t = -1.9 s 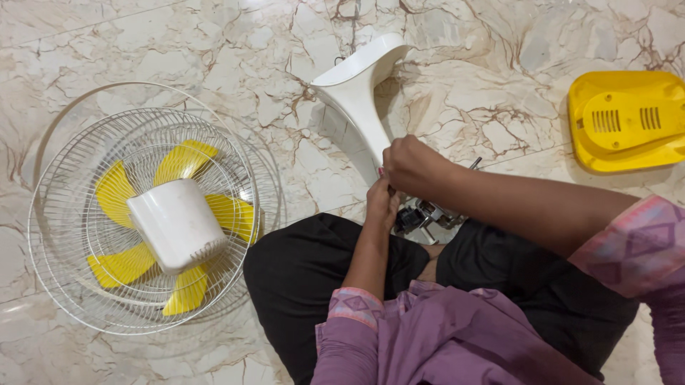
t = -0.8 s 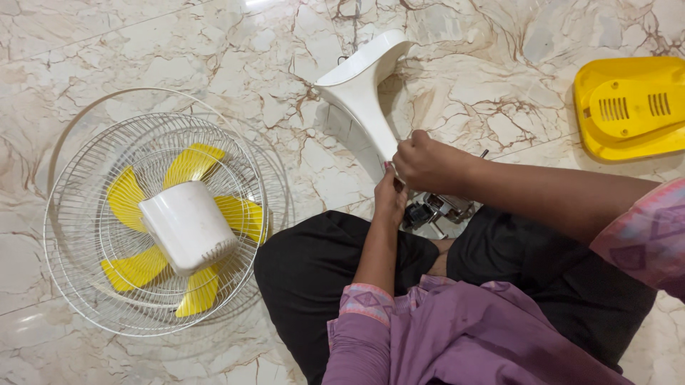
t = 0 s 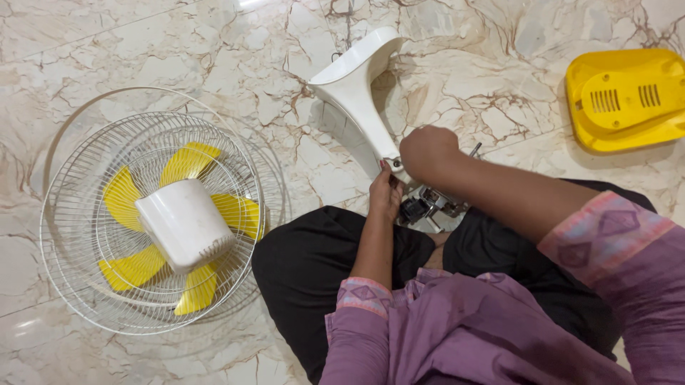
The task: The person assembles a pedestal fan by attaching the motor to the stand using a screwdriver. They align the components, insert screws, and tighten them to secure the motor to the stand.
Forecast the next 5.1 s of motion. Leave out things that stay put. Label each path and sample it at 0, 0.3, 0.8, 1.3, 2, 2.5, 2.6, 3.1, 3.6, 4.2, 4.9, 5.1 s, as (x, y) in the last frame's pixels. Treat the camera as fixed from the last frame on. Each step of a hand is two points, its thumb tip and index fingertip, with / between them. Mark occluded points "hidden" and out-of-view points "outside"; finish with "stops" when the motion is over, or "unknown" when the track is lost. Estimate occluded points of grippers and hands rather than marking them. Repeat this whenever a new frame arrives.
white plastic fan stand: (354, 93) (354, 95) (353, 93) (359, 91) (363, 99) (370, 97) (371, 97) (371, 98) (372, 98) (364, 99) (368, 95) (371, 92)
metal fan motor: (435, 204) (435, 204) (435, 204) (453, 189) stops
green-handled screwdriver: hidden (424, 167) (462, 155) (447, 145) (454, 141) stops
left hand: (386, 164)/(391, 168) (383, 162)/(390, 166) (382, 162)/(388, 160) (405, 169)/(393, 163) (399, 167)/(384, 168) (399, 160)/(386, 169) (401, 165)/(392, 159) (407, 160)/(386, 172) (399, 167)/(401, 165) (401, 166)/(384, 161) (396, 167)/(397, 161) (396, 164)/(396, 155)
right hand: (416, 161)/(419, 158) (427, 160)/(443, 160) (463, 170)/(475, 163) (446, 163)/(457, 149) (458, 154)/(467, 151) (457, 158)/(465, 158) stops

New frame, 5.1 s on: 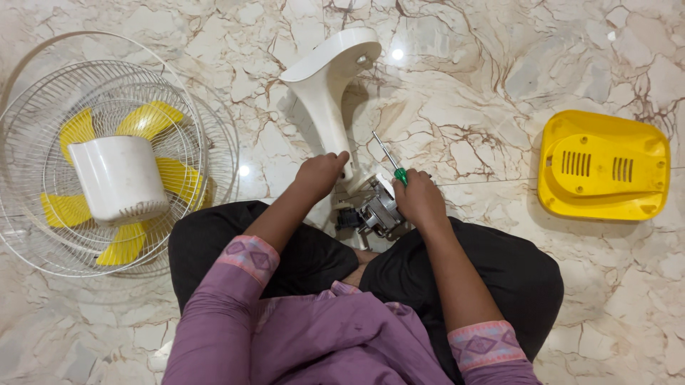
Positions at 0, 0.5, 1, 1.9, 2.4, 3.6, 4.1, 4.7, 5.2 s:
white plastic fan stand: (322, 92) (325, 90) (325, 90) (377, 59) (376, 49) (351, 56) (395, 100) (399, 96) (404, 130)
metal fan motor: (377, 209) (376, 206) (372, 204) (312, 162) (294, 149) (279, 151) (279, 146) (285, 141) (277, 150)
green-handled screwdriver: (396, 167) (395, 179) (396, 182) (425, 175) (472, 153) hidden (450, 181) stops
left hand: (338, 171)/(340, 162) (398, 242)/(366, 217) (390, 216)/(390, 214) (305, 151)/(306, 163) (313, 179)/(271, 150) (292, 163)/(284, 177) (288, 154)/(270, 158) (302, 173)/(306, 181) (278, 159)/(282, 175)
right hand: (395, 180)/(407, 182) (394, 178)/(405, 186) (394, 178)/(404, 185) (420, 178)/(427, 178) (468, 167)/(478, 154) (386, 80)/(422, 47) (428, 141)/(454, 125) (424, 155)/(457, 98) (432, 160)/(450, 101)

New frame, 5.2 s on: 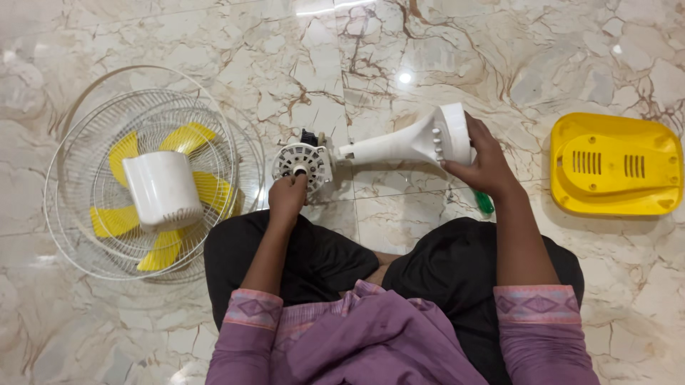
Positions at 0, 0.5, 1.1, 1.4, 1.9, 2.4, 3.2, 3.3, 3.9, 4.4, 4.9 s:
white plastic fan stand: (417, 141) (418, 147) (418, 133) (415, 132) (417, 129) (417, 129) (417, 125) (416, 128) (403, 128) (422, 152) (431, 176)
metal fan motor: (303, 167) (313, 188) (319, 192) (319, 187) (315, 184) (306, 172) (312, 171) (314, 171) (299, 171) (307, 158) (311, 160)
left hand: (304, 174)/(307, 190) (296, 147)/(291, 154) (323, 226)/(304, 190) (323, 221)/(300, 184) (316, 206)/(292, 174) (323, 196)/(306, 161) (308, 163)/(302, 156) (309, 164)/(301, 157) (335, 181)/(337, 156) (326, 175)/(273, 142) (325, 176)/(285, 136)
right hand: (446, 166)/(458, 113) (457, 151)/(465, 117) (452, 145)/(468, 119) (427, 168)/(444, 136) (332, 217)/(341, 226) (304, 175)/(318, 188) (444, 167)/(472, 157) (447, 160)/(474, 152) (423, 99)/(445, 83) (443, 98)/(452, 96) (462, 120)/(471, 116)

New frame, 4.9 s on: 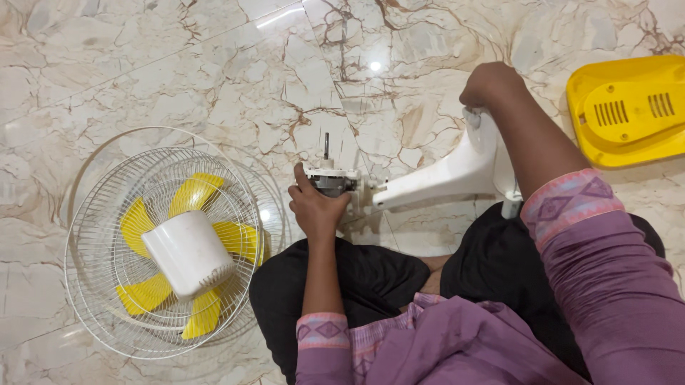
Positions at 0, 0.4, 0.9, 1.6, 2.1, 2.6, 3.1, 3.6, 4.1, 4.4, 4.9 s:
white plastic fan stand: (463, 171) (457, 160) (454, 146) stops
green-handled screwdriver: (526, 191) (526, 191) (526, 191) (547, 147) hidden (406, 191) (392, 191) (380, 198) (373, 204) (369, 205) (365, 206)
left hand: (348, 195)/(296, 165) (347, 196)/(293, 166) (343, 189)/(289, 166) (348, 194)/(296, 171) (347, 194)/(293, 174) (340, 200)/(291, 180) (354, 201)/(326, 176) (374, 214)/(365, 188) stops
right hand: (475, 102)/(482, 95) (449, 100)/(457, 80) (515, 196)/(536, 195) (542, 146)/(558, 145) (531, 128)/(545, 118) (413, 158)/(417, 142) (399, 168)/(403, 153) (393, 179)/(395, 164) (390, 187)/(391, 170) stops

